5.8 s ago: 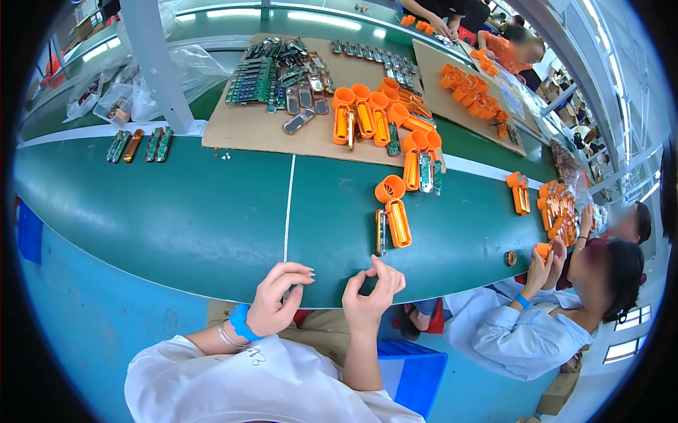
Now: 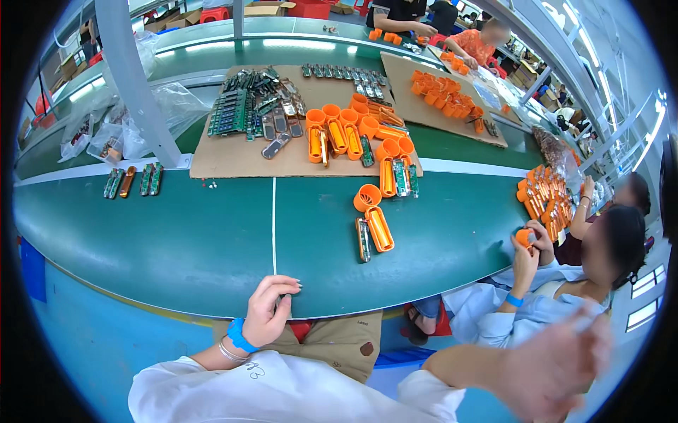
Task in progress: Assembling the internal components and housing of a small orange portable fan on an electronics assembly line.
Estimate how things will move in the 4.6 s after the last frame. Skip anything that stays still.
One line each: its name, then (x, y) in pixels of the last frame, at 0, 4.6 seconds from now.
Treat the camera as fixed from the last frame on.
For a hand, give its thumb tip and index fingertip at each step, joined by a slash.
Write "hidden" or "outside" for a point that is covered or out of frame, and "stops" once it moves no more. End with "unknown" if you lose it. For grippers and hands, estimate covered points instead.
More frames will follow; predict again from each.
right hand: (550, 382)/(557, 352) (391, 273)/(406, 262)

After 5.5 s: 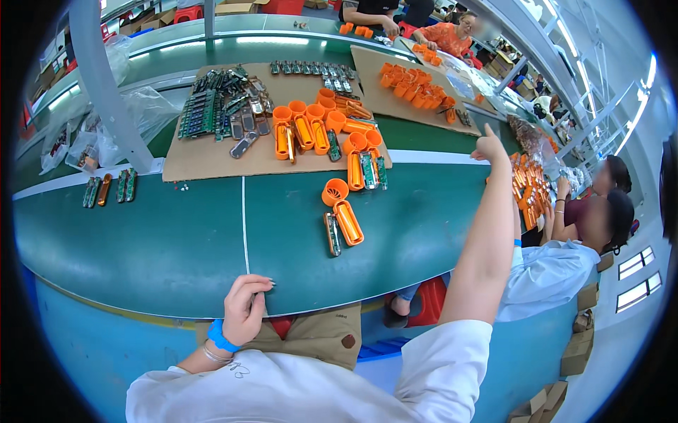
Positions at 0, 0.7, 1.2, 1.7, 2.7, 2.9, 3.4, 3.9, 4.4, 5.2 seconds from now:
orange fan housing with handle: (343, 211) (343, 211) (343, 211) (343, 211) (312, 236) (292, 243) stops
green circuit board on oblong cover: (332, 235) (332, 235) (332, 235) (332, 235) (294, 248) (271, 244) (272, 238) stops
round orange fan motor unit with wires: hidden hidden hidden hidden (411, 219) (411, 219) (404, 230) (352, 290) (351, 294) (345, 284)
left hand: (261, 294)/(270, 288) (260, 297)/(269, 290) (262, 299)/(272, 292) (263, 298)/(273, 292) (282, 282)/(286, 258) (289, 271)/(280, 243) (283, 275)/(283, 243) (341, 303)/(349, 286) (337, 303)/(345, 286) (327, 294)/(333, 275)
right hand: (479, 146)/(485, 124) (379, 250)/(396, 236) (382, 250)/(397, 238) unknown

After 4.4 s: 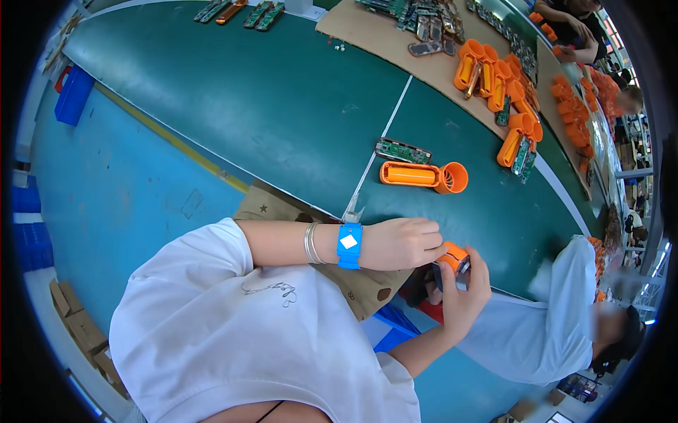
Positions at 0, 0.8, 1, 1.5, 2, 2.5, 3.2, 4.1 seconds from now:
left hand: (423, 256)/(443, 246) (418, 241)/(436, 227) (429, 249)/(444, 227) (442, 258)/(458, 237) (441, 259)/(456, 238) (436, 251)/(454, 235) (418, 240)/(425, 230) (407, 196)/(421, 175)
right hand: (441, 263)/(468, 249) (453, 252)/(477, 227) (464, 256)/(472, 238) (459, 254)/(469, 239) (461, 255)/(468, 241) (463, 254)/(465, 246) (423, 245)/(441, 221) (478, 229)/(480, 215)

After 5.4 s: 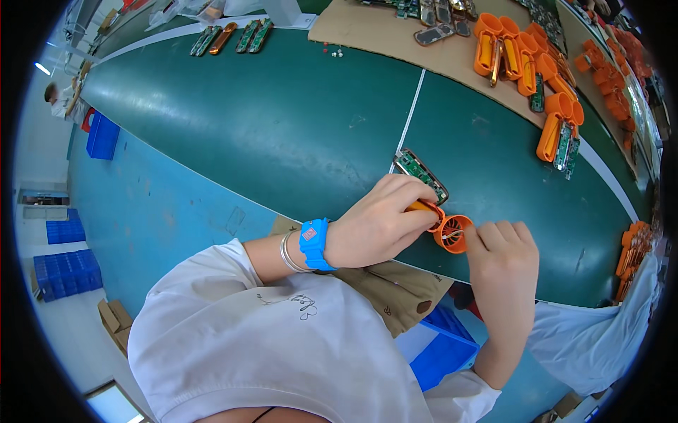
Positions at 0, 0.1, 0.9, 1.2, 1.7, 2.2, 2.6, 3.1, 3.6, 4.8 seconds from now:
round orange fan motor unit with wires: hidden hidden hidden hidden hidden (506, 263) (496, 295) (488, 289) (494, 302) hidden
right hand: (474, 255)/(476, 241) (471, 253)/(472, 241) (474, 247)/(475, 237) (473, 244)/(473, 237) (478, 252)/(477, 231) (489, 248)/(493, 236) (474, 254)/(471, 260) (465, 247)/(462, 255) (468, 263)/(469, 271) (466, 294)/(457, 277)

